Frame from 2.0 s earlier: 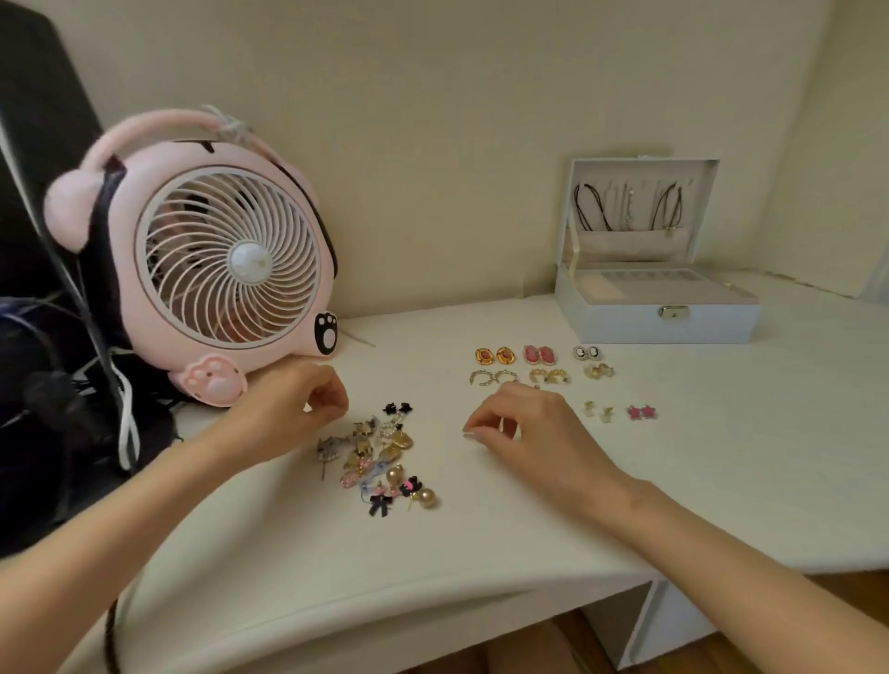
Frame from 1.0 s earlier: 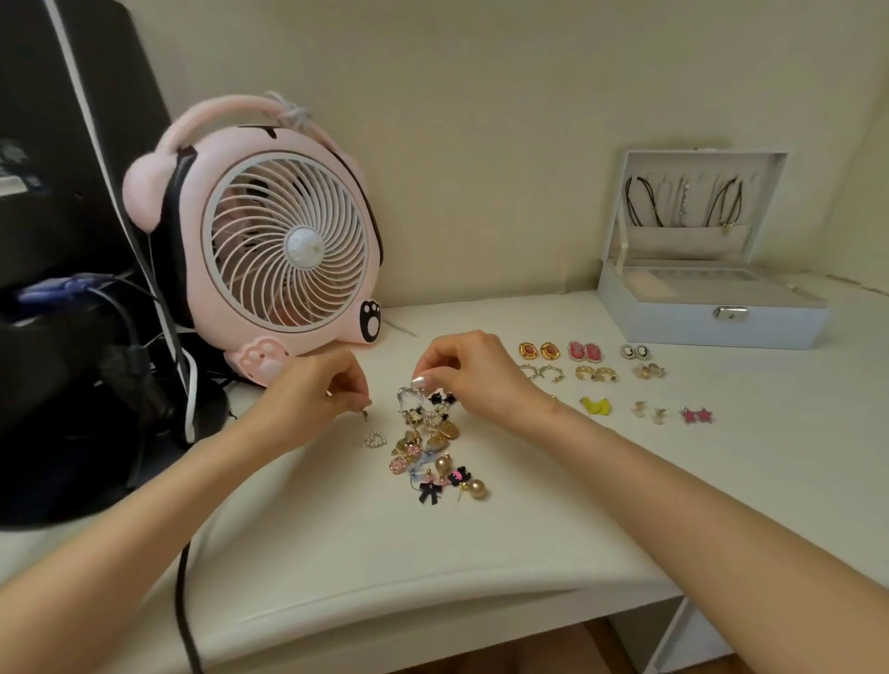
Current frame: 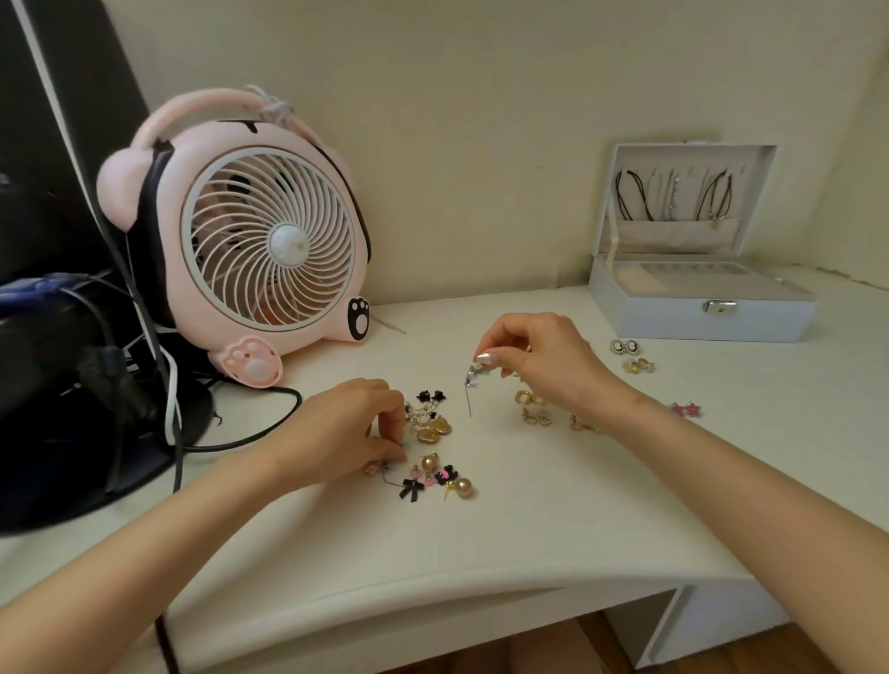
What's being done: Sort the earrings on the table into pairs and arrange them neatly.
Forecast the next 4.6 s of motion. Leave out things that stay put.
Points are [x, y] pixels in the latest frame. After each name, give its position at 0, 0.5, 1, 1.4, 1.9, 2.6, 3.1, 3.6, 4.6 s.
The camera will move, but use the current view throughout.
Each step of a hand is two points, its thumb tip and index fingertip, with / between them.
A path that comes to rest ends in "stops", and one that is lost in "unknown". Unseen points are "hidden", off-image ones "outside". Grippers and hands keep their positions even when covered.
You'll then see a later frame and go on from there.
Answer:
pale blue dangling earring: [474, 374] [494, 369] [518, 362] [510, 372] [491, 388] [489, 379] [492, 388] [487, 390] [482, 380]
pale blue dangling earring: [399, 456] [399, 456] [399, 456] [399, 456] [390, 452] [448, 356] [466, 396] [472, 383] [468, 380]
pair of small black bow bead earrings: [431, 402] [425, 403] [459, 375] [469, 356] stops
left hand: [405, 451]/[395, 438] [446, 392]/[442, 376] [473, 368]/[471, 360] [464, 336]/[463, 332] [398, 455]/[401, 435] [449, 356]/[440, 358] [467, 395]/[462, 393] [478, 382]/[463, 379] [461, 392]/[468, 390]
right hand: [482, 354]/[476, 359] [491, 345]/[487, 351] [513, 339]/[510, 344] [504, 353]/[501, 356] [488, 371]/[481, 375] [484, 361]/[479, 364] [481, 371]/[478, 372] [476, 370]/[478, 371] [500, 392]/[467, 393]

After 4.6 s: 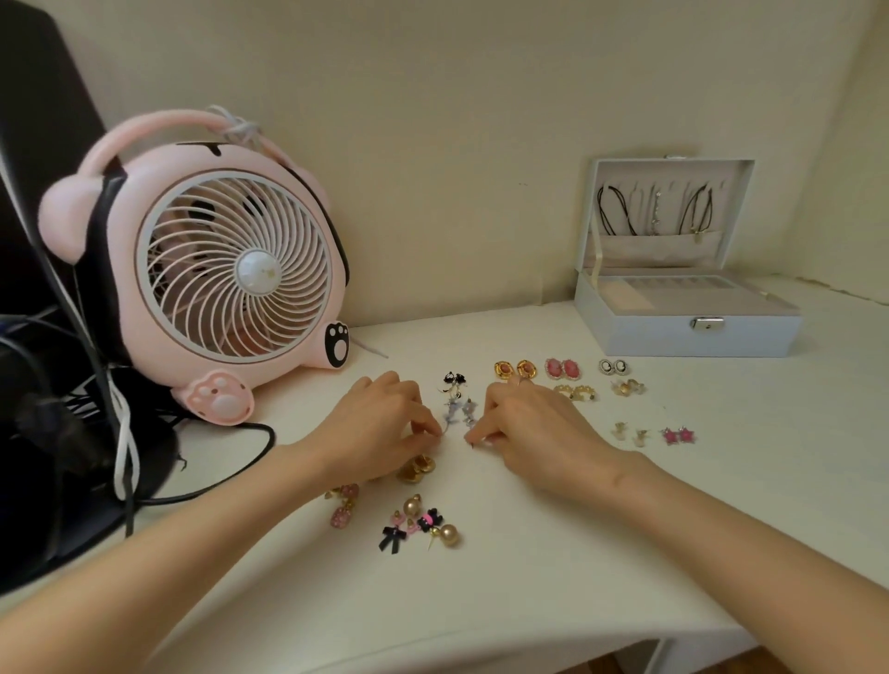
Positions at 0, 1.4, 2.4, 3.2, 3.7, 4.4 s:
red gem earring with gold back: [424, 464] [403, 485] hidden [467, 463] stops
red gem earring with gold back: [410, 474] hidden hidden [441, 459] stops
left hand: [445, 424]/[453, 420] [392, 466]/[393, 454] [425, 470]/[427, 465] [444, 454]/[447, 452] [448, 456]/[448, 455] [450, 453]/[449, 443]
right hand: [486, 422]/[452, 423] [394, 478]/[387, 475] [460, 476]/[433, 484] [467, 464]/[460, 456] [467, 454]/[459, 463] [465, 444]/[453, 439]

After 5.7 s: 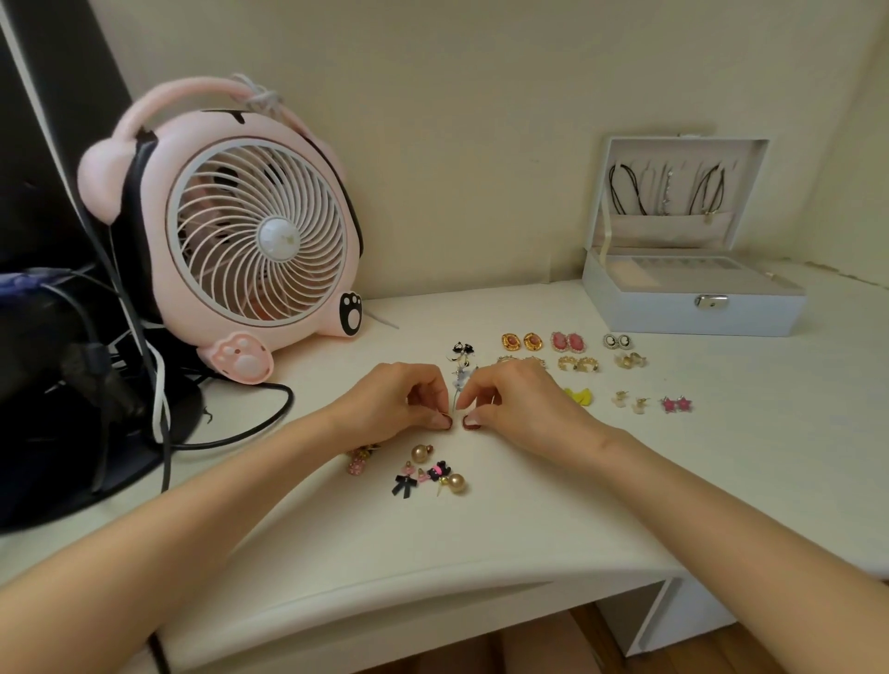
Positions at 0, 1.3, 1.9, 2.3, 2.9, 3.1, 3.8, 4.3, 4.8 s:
gold pearl earring: [456, 484] [478, 446] [475, 443] hidden hidden hidden hidden hidden hidden
gold pearl earring: [421, 453] [455, 439] [455, 439] hidden hidden hidden [451, 438] stops
black ribbon earring with pink stud: [404, 484] [404, 484] [404, 484] [404, 482] [399, 464] [400, 463] [436, 495] [440, 470] [443, 482]
black and pink bear earring: [439, 471] [439, 471] [439, 471] hidden hidden hidden [488, 460] [496, 461] [483, 478]
left hand: [452, 425]/[449, 412] [458, 438]/[454, 431] [454, 432]/[452, 420] [419, 466]/[417, 458] [403, 440]/[401, 438] [401, 441]/[407, 442] [471, 471]/[449, 479] [475, 454]/[450, 454] [474, 457]/[447, 458]
right hand: [464, 414]/[455, 403] [463, 453]/[481, 432] [464, 450]/[474, 426] [411, 476]/[410, 465] [408, 469]/[409, 465] [412, 465]/[409, 464] [473, 438]/[483, 441] [489, 442]/[497, 443] [479, 451]/[487, 451]

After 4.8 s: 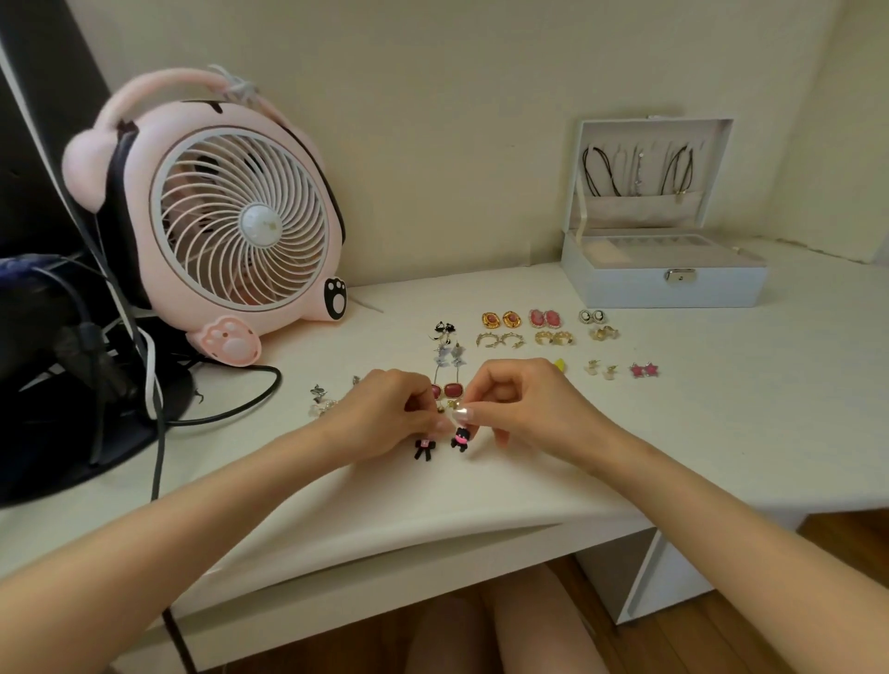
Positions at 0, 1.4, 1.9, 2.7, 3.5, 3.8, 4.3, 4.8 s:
small silver earring: [318, 393] [318, 393] [331, 387] [380, 356] hidden hidden hidden hidden
small silver earring: [357, 381] [357, 381] [369, 374] [404, 353] [401, 342] hidden hidden hidden
open heart earring: hidden [330, 409] [330, 409] [330, 409] [330, 409] [330, 409] [331, 408] [309, 414]
left hand: [452, 423]/[428, 425] [315, 378]/[317, 371] [348, 378]/[342, 372] [396, 345]/[383, 339] [367, 334]/[360, 328] [353, 398]/[344, 383] [341, 414]/[333, 399] [321, 421]/[312, 412]
right hand: [455, 413]/[462, 413] [369, 371]/[357, 369] [364, 375]/[368, 369] [401, 345]/[395, 342] [378, 344]/[376, 340] [358, 401]/[355, 394] [366, 397]/[370, 386] [374, 414]/[369, 403]

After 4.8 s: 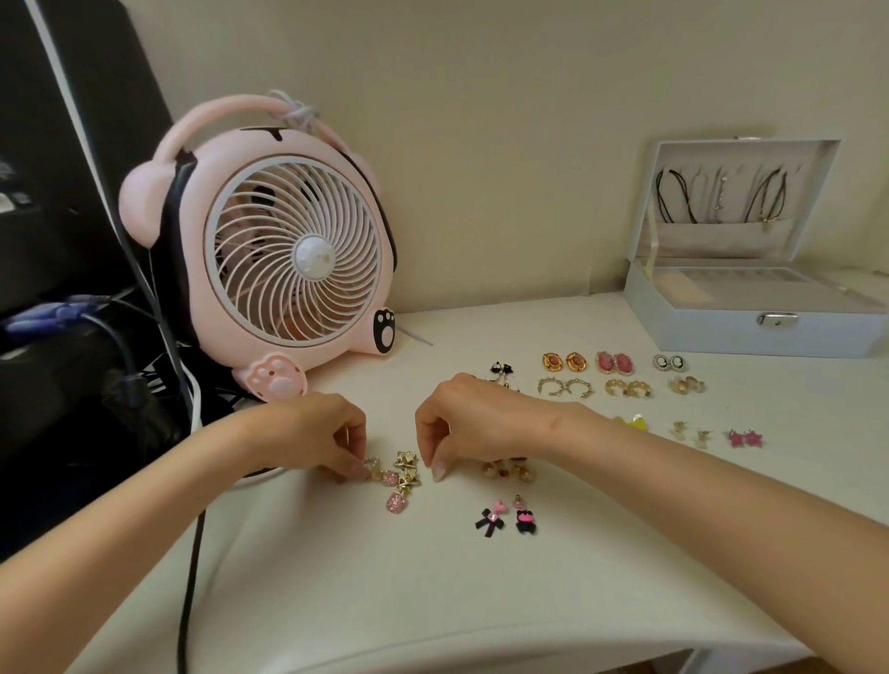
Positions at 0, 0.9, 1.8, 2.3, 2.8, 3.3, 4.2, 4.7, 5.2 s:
open heart earring: [438, 471] [446, 402] [459, 422] [450, 439] [467, 418] stops
open heart earring: [358, 471] [370, 427] [439, 426] [442, 422] [446, 418] stops
gold geometric stud earring: [406, 460] [406, 460] [406, 460] [406, 460] [406, 460] [406, 460] [426, 455] [448, 436] [462, 443]
gold geometric stud earring: [408, 478] [408, 478] [408, 478] [408, 478] [408, 478] [408, 478] [408, 478] [417, 463] [425, 450]
left hand: [370, 478]/[360, 467] [380, 422]/[381, 414] [444, 419]/[447, 405] [420, 407]/[437, 392] [446, 415]/[445, 390] [440, 387]/[436, 369] [406, 462]/[384, 448] [414, 458]/[407, 444] [430, 444]/[427, 447]
right hand: [428, 474]/[424, 461] [422, 401]/[424, 395] [450, 413]/[440, 400] [455, 435]/[424, 420] [470, 396]/[444, 391] [463, 394]/[442, 379] [420, 469]/[415, 452] [454, 427]/[437, 432] [464, 435]/[450, 430]

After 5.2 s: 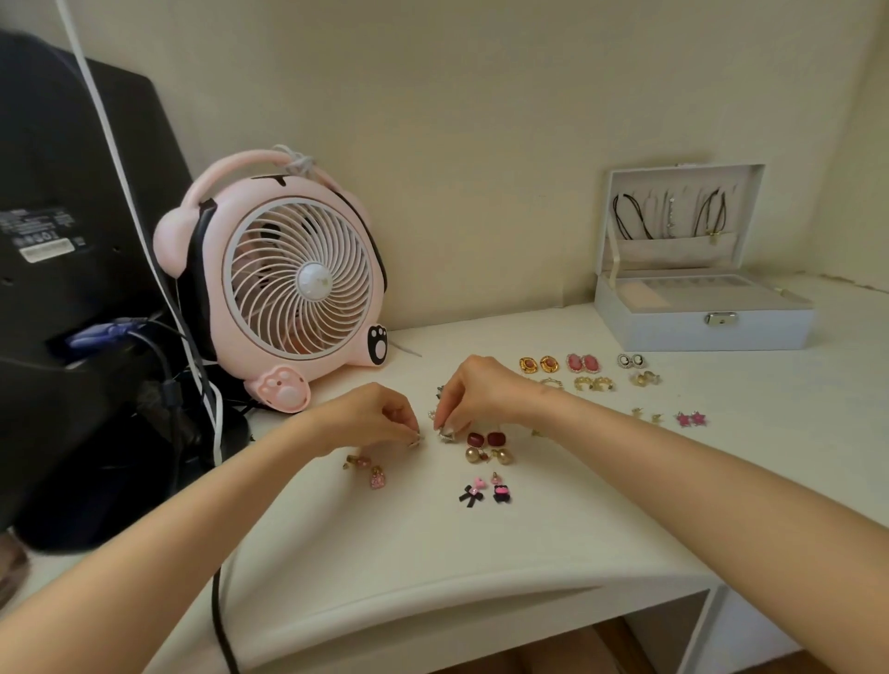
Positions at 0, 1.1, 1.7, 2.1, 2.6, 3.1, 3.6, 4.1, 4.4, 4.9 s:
gold geometric stud earring: [415, 442] [428, 430] stops
pink drop earring: [378, 479] [378, 479] [378, 479] [378, 479] [378, 479] [378, 479] [379, 480] [402, 475] [411, 423] [441, 444]
pink drop earring: [361, 461] [361, 461] [361, 461] [361, 461] [361, 461] [361, 461] [372, 455] [382, 448] [385, 448] [404, 459]
left hand: [419, 437]/[417, 439] [431, 443]/[427, 426] [426, 420]/[427, 418] [420, 389]/[415, 402] [442, 422]/[431, 420] [426, 402]/[417, 406] [361, 467]/[358, 451] [388, 451]/[374, 445] [394, 449]/[382, 445] [400, 458]/[409, 452]
right hand: [449, 428]/[437, 424] [453, 404]/[442, 398] [448, 425]/[442, 421] [449, 403]/[443, 404] [451, 435]/[444, 426] [437, 420]/[434, 414] [383, 476]/[360, 478] [400, 473]/[403, 464] [406, 420]/[415, 414] [440, 446]/[428, 441]

